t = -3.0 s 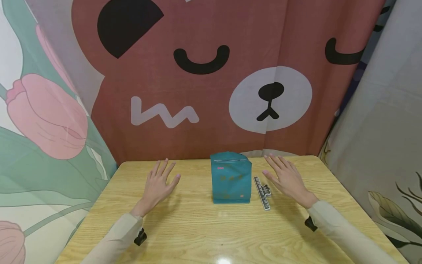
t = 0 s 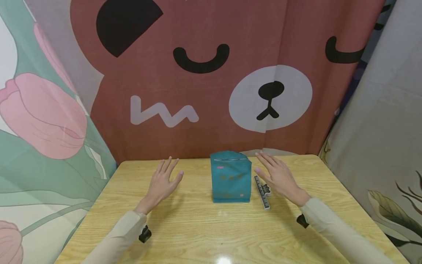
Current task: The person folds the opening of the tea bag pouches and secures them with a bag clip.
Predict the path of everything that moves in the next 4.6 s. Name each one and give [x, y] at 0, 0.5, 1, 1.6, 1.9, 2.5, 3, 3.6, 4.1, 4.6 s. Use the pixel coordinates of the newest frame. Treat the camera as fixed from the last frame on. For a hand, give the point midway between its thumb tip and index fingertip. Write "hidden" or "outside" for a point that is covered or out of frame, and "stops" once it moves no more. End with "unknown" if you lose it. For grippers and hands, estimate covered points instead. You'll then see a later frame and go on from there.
right hand: [258, 163] [256, 163] [254, 162] [252, 161] [251, 160] [249, 160] stops

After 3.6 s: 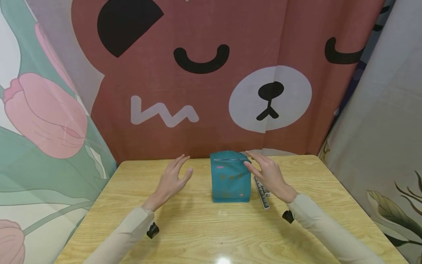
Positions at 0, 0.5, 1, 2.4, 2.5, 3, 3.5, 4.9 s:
left hand: [193, 163] [199, 160] [205, 157] [225, 151] [227, 151] [233, 153] [239, 152] [242, 156]

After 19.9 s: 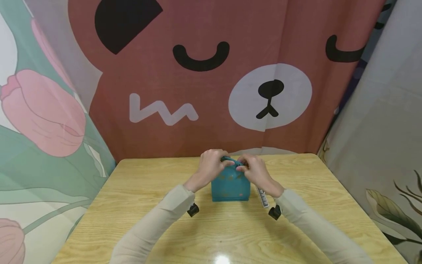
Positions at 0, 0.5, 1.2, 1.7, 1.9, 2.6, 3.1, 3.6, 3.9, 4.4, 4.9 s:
right hand: [238, 167] [238, 168] [239, 168] [241, 168] [242, 168] [247, 170] [250, 171] [253, 175] [256, 177] [258, 179] [260, 182]

